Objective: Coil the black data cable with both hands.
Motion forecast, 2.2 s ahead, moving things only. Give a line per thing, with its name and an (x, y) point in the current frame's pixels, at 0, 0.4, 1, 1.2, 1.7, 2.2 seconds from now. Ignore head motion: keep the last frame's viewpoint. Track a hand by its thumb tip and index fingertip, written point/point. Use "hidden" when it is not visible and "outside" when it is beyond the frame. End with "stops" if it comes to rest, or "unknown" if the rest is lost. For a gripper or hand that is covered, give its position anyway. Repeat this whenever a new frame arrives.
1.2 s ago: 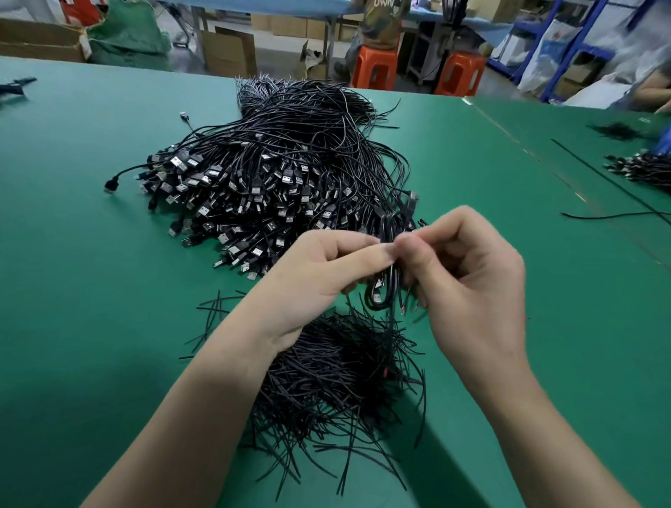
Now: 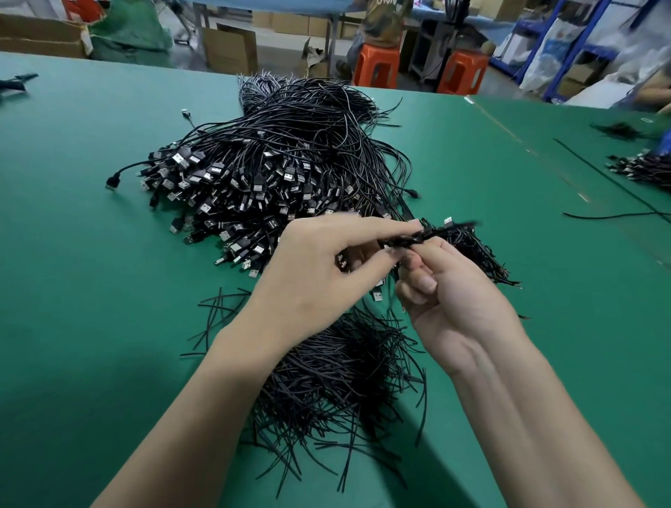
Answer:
coiled black USB cable: (403, 241) (400, 241) (407, 256) (396, 255) (396, 266) (420, 252)
left hand: (391, 247)/(412, 219) (400, 260)/(392, 213) (375, 250)/(407, 241) (397, 251)/(400, 251) (377, 251)/(404, 249) (374, 257)/(406, 250)
right hand: (399, 245)/(417, 249) (412, 216)/(424, 241) (402, 235)/(410, 244) (400, 229)/(413, 250) (395, 244)/(403, 252) (413, 234)/(416, 236)

